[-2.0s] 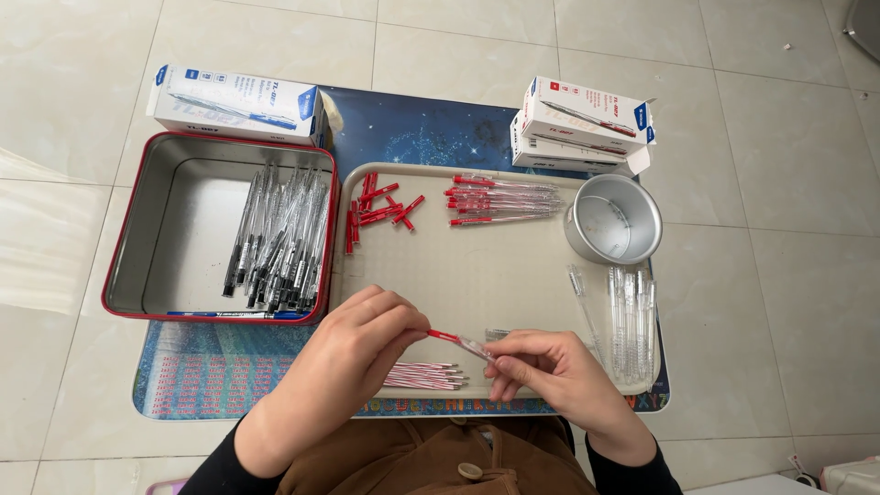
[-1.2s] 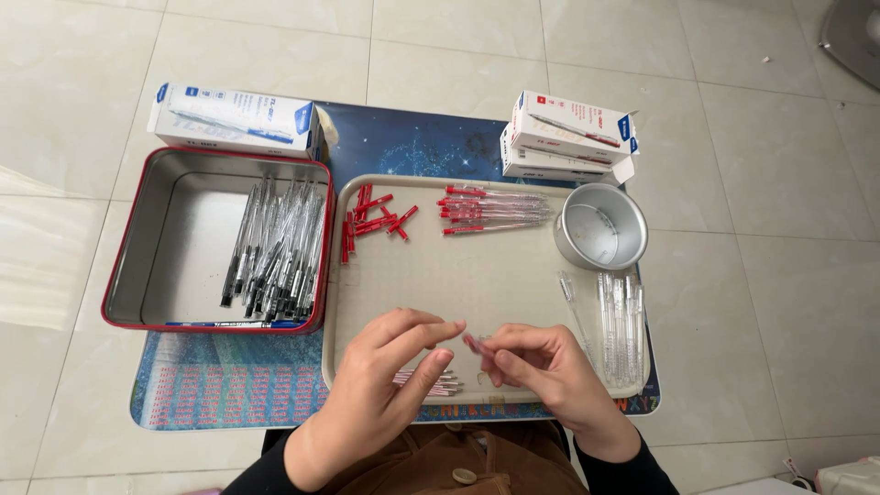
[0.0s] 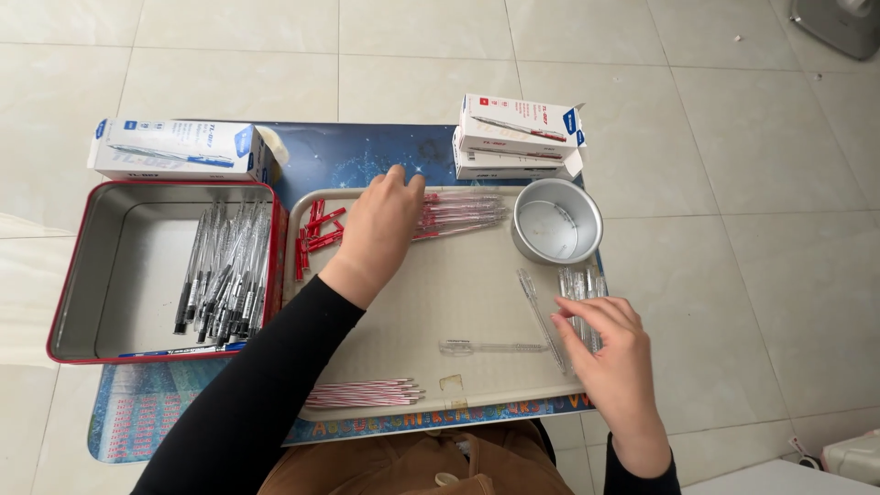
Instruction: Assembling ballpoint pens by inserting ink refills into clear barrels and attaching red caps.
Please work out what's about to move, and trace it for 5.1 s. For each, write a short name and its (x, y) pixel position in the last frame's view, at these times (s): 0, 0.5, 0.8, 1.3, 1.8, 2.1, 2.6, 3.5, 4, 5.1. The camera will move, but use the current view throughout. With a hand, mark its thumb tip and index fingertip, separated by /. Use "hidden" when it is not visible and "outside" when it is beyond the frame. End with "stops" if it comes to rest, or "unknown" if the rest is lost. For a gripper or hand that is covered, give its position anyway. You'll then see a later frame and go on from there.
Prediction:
clear pen barrel: (491, 348) (492, 346) (481, 346) (516, 332) (474, 360) (470, 365) (453, 368) (487, 336) (481, 336) (457, 353)
red-striped ink refill: hidden hidden hidden (367, 389) (357, 348) (364, 343) (433, 367) (480, 349) (474, 349) (453, 365)
red pen cap: (351, 231) (351, 231) (351, 231) (351, 231) (351, 231) (351, 231) (351, 231) (349, 240) (348, 224) (407, 326)
left hand: (383, 216)/(405, 207) (368, 340)/(355, 347) (313, 376)/(314, 392) (337, 387)/(329, 397) (295, 361)/(332, 338) (305, 355)/(335, 334) (376, 391)/(415, 357) (335, 269)/(352, 251) (343, 254)/(347, 243) (401, 302)/(409, 299)
right hand: (557, 322)/(554, 304) (507, 363)/(501, 336) (481, 357)/(476, 345) (496, 347)/(486, 332) (465, 372)/(447, 363) (466, 374)/(446, 368) (454, 374)/(436, 373) (484, 354)/(471, 335) (477, 352)/(466, 333) (455, 367)/(442, 357)

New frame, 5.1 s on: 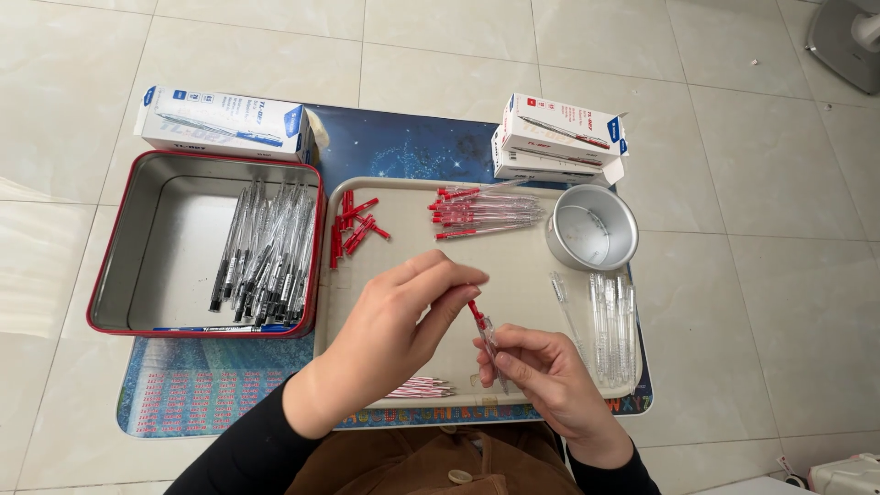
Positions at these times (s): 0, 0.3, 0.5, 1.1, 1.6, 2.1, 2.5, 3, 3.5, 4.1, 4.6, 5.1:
clear pen barrel: (491, 346) (495, 348) (500, 351) (514, 329) (503, 206) (507, 205) hidden hidden hidden hidden hidden hidden
red-striped ink refill: (495, 357) (498, 358) (503, 358) (518, 330) hidden hidden hidden hidden hidden hidden hidden hidden
red pen cap: (476, 313) (489, 326) (496, 332) (494, 323) hidden hidden hidden hidden hidden hidden hidden hidden
red-striped ink refill: hidden hidden hidden hidden hidden hidden hidden (412, 380) (409, 365) (455, 342) (495, 361) (501, 361)
clear pen barrel: (567, 312) (567, 312) (567, 312) (567, 312) (576, 307) (585, 302) (566, 302) (553, 304) stops
left hand: (469, 290)/(475, 288) (486, 305)/(475, 309) (491, 311)/(486, 314) (482, 316)/(474, 316) (458, 202)/(454, 215) (458, 218)/(449, 213) (401, 375)/(392, 361) (379, 376)/(374, 380) (380, 365)/(375, 377) (434, 376)/(452, 341) (477, 408)/(502, 350) (483, 410)/(509, 360)
right hand: (497, 360)/(483, 349) (500, 354)/(484, 345) (502, 349)/(488, 340) (513, 337)/(510, 316) (573, 324)/(582, 312) (556, 317)/(570, 310) (554, 316)/(560, 310) (634, 257)/(640, 243) (592, 222)/(594, 224) (615, 238)/(613, 238) (521, 330)/(512, 323) (525, 330)/(514, 324)

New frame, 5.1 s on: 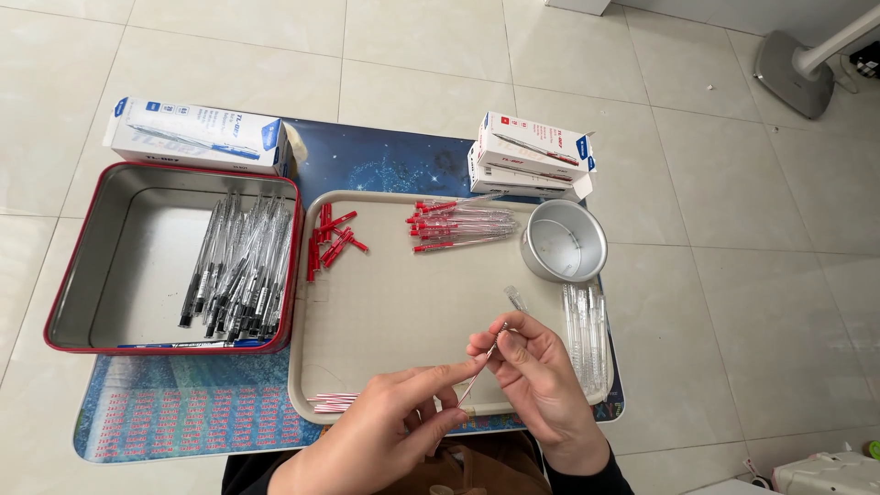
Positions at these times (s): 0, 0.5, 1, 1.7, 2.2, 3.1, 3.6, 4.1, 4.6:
red-striped ink refill: (478, 368) (475, 364) (438, 347) (436, 355) (440, 361) (443, 365) (442, 367) (442, 362) (438, 355)
clear pen barrel: hidden hidden hidden hidden hidden hidden (570, 319) (503, 382) (499, 377)
clear pen barrel: hidden hidden hidden (570, 332) (575, 329) (560, 325) (544, 314) stops
left hand: (461, 417)/(486, 367) (458, 410)/(478, 363) (425, 377)/(434, 360) (420, 377)/(427, 366) (425, 382)/(435, 370) (427, 385)/(436, 372) (426, 386)/(436, 375) (394, 351)/(422, 349) (388, 353)/(414, 339)
right hand: (501, 338)/(491, 332) (490, 340)/(482, 337) (539, 334)/(545, 322) (600, 316)/(599, 319) (570, 324)/(579, 335) (567, 321)/(570, 325) (568, 331)/(577, 343) (511, 400)/(510, 393) (513, 399)/(510, 394)

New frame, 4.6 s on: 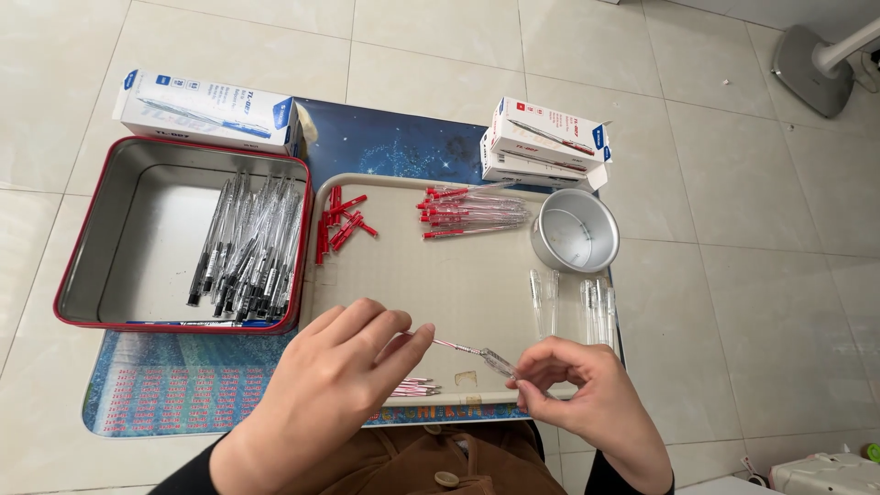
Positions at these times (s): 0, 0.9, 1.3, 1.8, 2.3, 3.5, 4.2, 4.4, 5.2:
red-striped ink refill: (447, 344) (511, 352) (502, 347) (489, 364) (486, 362) hidden (491, 358) (488, 357) (496, 355)
clear pen barrel: (506, 368) (511, 348) (502, 339) (486, 356) (483, 356) (497, 335) (489, 353) (487, 353) (494, 351)
red pen cap: hidden hidden hidden (454, 309) (454, 315) (403, 340) (466, 311) (467, 311) (484, 330)
left hand: (396, 340)/(423, 327) (334, 259)/(349, 251) (337, 248)/(345, 244) (439, 295)/(446, 303) (446, 299)/(441, 310) (413, 305)/(403, 317) (491, 290)/(458, 303) (497, 299)/(465, 311) (478, 310)/(467, 316)
right hand: (519, 391)/(517, 386) (512, 358)/(504, 354) (503, 347)/(497, 348) (489, 361)/(478, 361) (485, 360)/(475, 359) (503, 349)/(496, 345) (490, 358)/(482, 358) (488, 358)/(480, 355) (498, 342)/(476, 334)

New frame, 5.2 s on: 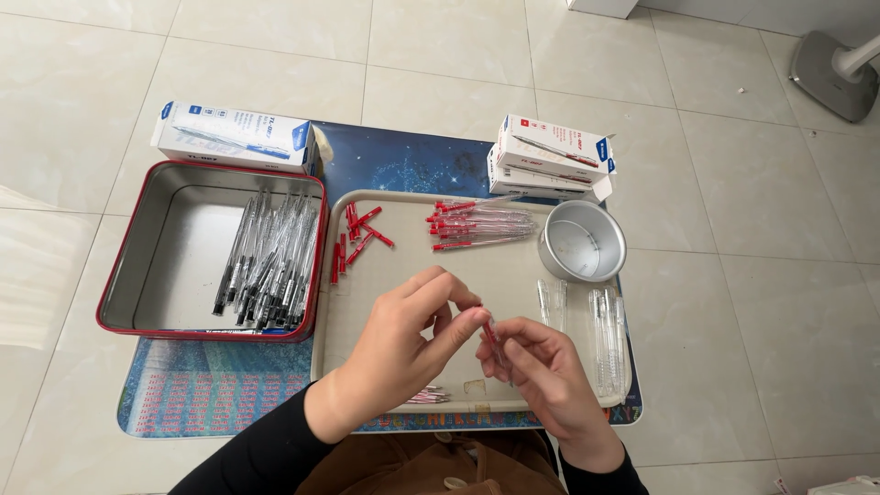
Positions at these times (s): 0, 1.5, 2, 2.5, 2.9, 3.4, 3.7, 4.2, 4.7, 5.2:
clear pen barrel: (500, 356) (488, 195) hidden hidden hidden hidden hidden hidden hidden hidden
red pen cap: (488, 334) (448, 194) hidden hidden hidden hidden hidden hidden hidden hidden
left hand: (480, 314)/(470, 320) (434, 192)/(434, 196) (467, 207)/(479, 209) (498, 208)/(484, 212) (473, 208)/(470, 214) (346, 266)/(363, 256) (346, 269)/(357, 248) (348, 273)/(363, 261) (367, 248)/(360, 251) (409, 339)/(386, 341)

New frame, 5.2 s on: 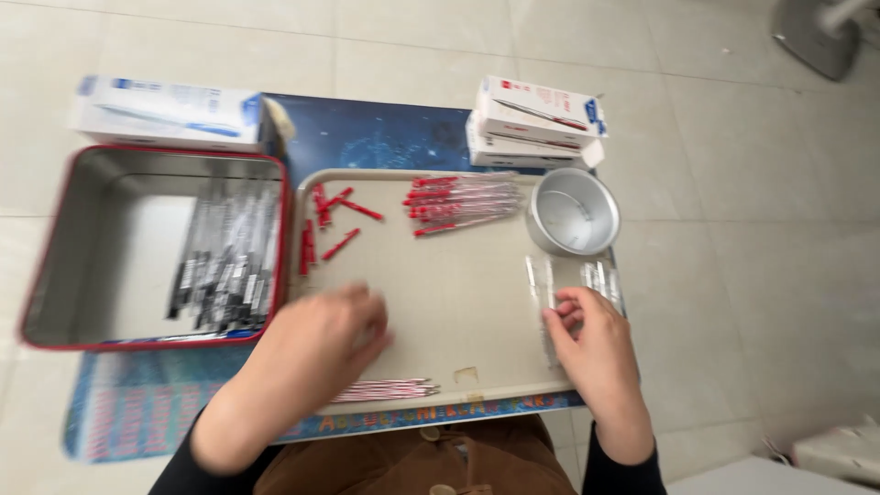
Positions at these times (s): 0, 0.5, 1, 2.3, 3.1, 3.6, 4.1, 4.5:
clear pen barrel: (551, 297) (551, 301) (523, 353) (464, 343) (504, 417) (499, 355) (484, 353) (466, 362)
red-striped ink refill: hidden (387, 375) (394, 379) (410, 341) (503, 413) (501, 362) (487, 361) (472, 369)
red pen cap: (341, 245) (341, 245) (341, 245) (341, 245) (341, 245) (350, 246) (412, 298) (417, 322)
left hand: (389, 332)/(363, 336) (381, 395)/(369, 379) (365, 374)/(370, 383) (351, 340)/(379, 345) (330, 420)/(353, 401) (321, 282)/(332, 281) (383, 311)/(385, 314) (388, 299)/(406, 297)
right hand: (548, 314)/(555, 300) (551, 318)/(554, 302) (504, 351)/(494, 334) (481, 355)/(474, 339) (500, 398)/(484, 398) (502, 369)/(486, 365) (493, 366)/(475, 363) (479, 381)/(463, 373)

